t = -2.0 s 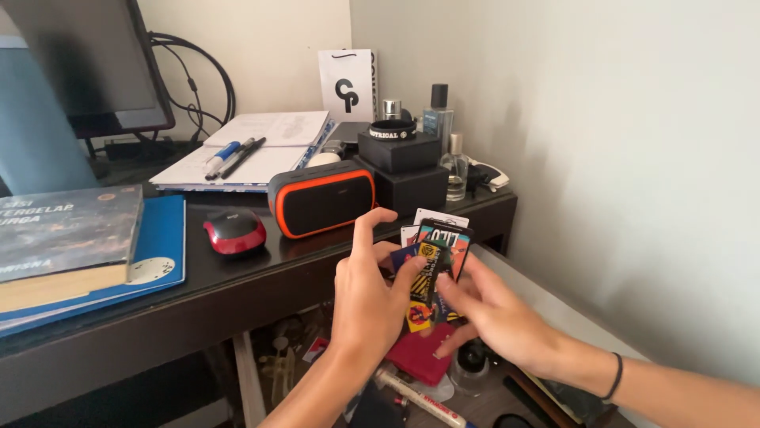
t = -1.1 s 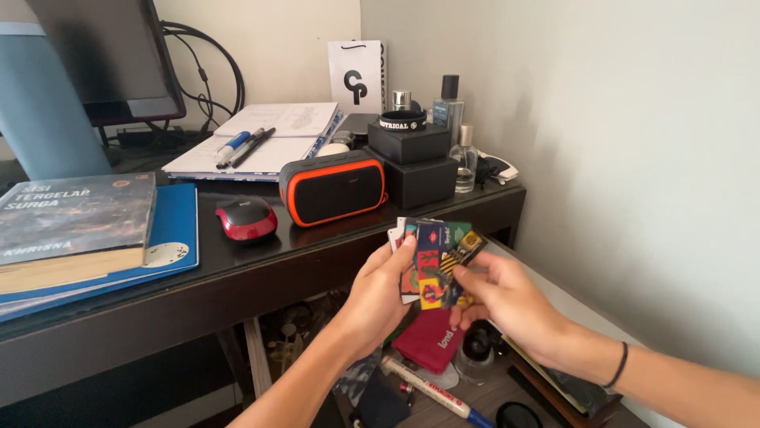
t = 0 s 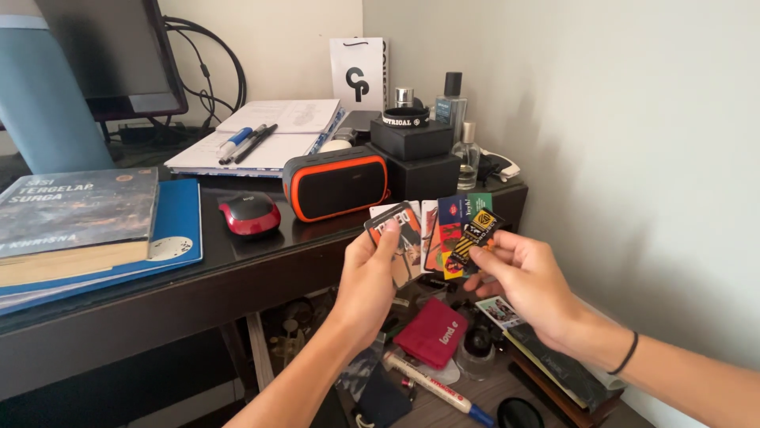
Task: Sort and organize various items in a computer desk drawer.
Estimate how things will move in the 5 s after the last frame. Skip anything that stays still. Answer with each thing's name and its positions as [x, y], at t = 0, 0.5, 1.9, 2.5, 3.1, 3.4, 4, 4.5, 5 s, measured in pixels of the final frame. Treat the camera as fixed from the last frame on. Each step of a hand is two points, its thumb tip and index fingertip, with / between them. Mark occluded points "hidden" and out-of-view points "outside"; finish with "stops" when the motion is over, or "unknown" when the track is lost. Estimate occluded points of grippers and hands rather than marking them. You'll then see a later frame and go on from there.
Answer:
stack of colorful cards and stickers: [437, 240] [426, 251] [444, 263] [451, 274] [447, 262] [473, 279] [445, 254] [444, 261] [441, 261]
left hand: [391, 221]/[418, 226] [433, 246]/[459, 242] [452, 277]/[460, 268] [455, 278]/[453, 223] [446, 261]/[435, 249] [410, 329]/[397, 319] [383, 331]/[388, 317] [391, 320]/[391, 310] [429, 279]/[426, 261]
right hand: [474, 250]/[464, 256] [446, 280]/[460, 308] [461, 266]/[456, 239] [469, 264]/[461, 255] [471, 260]/[459, 255] [489, 271]/[488, 268] [454, 241]/[452, 236] [449, 239]/[443, 228] [459, 277]/[451, 265]

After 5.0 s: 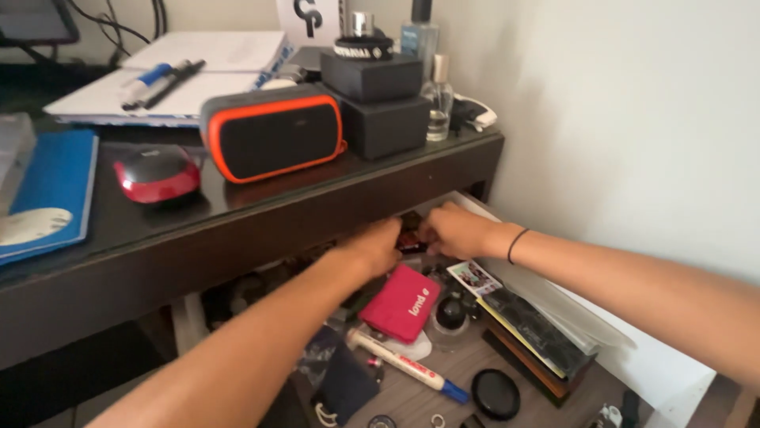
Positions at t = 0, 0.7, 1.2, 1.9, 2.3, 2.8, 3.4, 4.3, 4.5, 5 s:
small clear bag of metal parts: hidden [410, 265] [410, 265] [410, 265] [410, 265] [413, 257] [420, 249] [366, 311] [344, 324] [324, 315]
left hand: [397, 256]/[393, 235] [396, 255]/[393, 244] [401, 259]/[400, 242] [405, 236]/[384, 213] [393, 251]/[388, 213] [407, 268]/[408, 255] [401, 245]/[401, 229] [375, 337]/[377, 290] [350, 322]/[349, 308] [328, 312]/[334, 294]
right hand: [431, 253]/[422, 239] [428, 255]/[427, 242] [429, 251]/[430, 243] [454, 253]/[428, 246] [446, 253]/[409, 226] [425, 249]/[427, 247] [433, 235]/[432, 229] [417, 292]/[393, 304] [402, 312]/[381, 311] [383, 383]/[376, 375]

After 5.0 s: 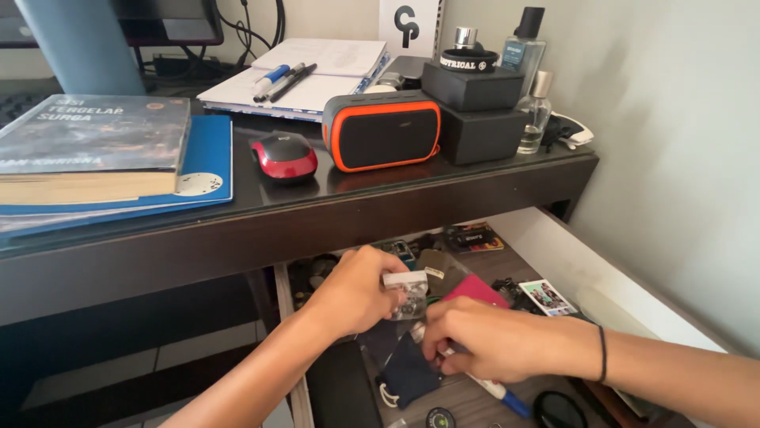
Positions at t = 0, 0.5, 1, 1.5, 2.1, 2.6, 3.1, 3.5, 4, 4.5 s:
small clear bag of metal parts: [406, 295] [408, 302] [486, 262] [495, 261] [499, 254] [498, 266] [499, 261] [499, 256] hidden hidden
small red and silver metal piece: [443, 354] [434, 301] [486, 253] hidden hidden hidden hidden hidden hidden hidden
left hand: [400, 297]/[406, 282] [406, 305]/[403, 286] [458, 272]/[455, 252] [463, 279]/[467, 264] [495, 279]/[496, 247] [500, 283]/[491, 262] [494, 276]/[488, 251] [483, 307]/[462, 282] [476, 301]/[458, 277] [456, 277]/[468, 260]
right hand: [444, 371]/[438, 363] [438, 323]/[433, 304] [489, 268]/[480, 254] [508, 271]/[496, 267] [518, 256]/[509, 251] [514, 259]/[500, 257] [544, 266]/[523, 260] [531, 276]/[526, 276] [505, 280]/[494, 269] [497, 286]/[479, 245]

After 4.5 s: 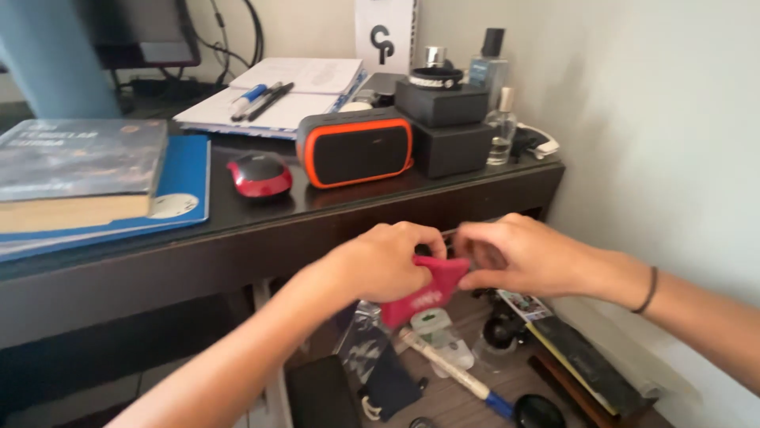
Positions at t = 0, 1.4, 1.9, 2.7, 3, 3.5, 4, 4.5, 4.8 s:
pink fabric pouch with white lettering: [424, 289] [372, 272] [425, 279] [431, 267] [378, 262] [45, 206] outside outside outside
navy drawstring pouch: [391, 384] [443, 282] [465, 226] [439, 210] [380, 191] outside outside outside outside
left hand: [425, 277]/[437, 261] [369, 261]/[386, 215] [438, 267]/[438, 242] [425, 245]/[408, 209] [362, 231]/[364, 208] outside outside [171, 239]/[179, 237] [322, 305]/[348, 297]
right hand: [463, 285]/[446, 246] [442, 277]/[418, 247] [455, 224]/[444, 211] [436, 259]/[421, 213] [379, 240]/[369, 206] outside outside [308, 225]/[310, 210] [432, 313]/[432, 306]

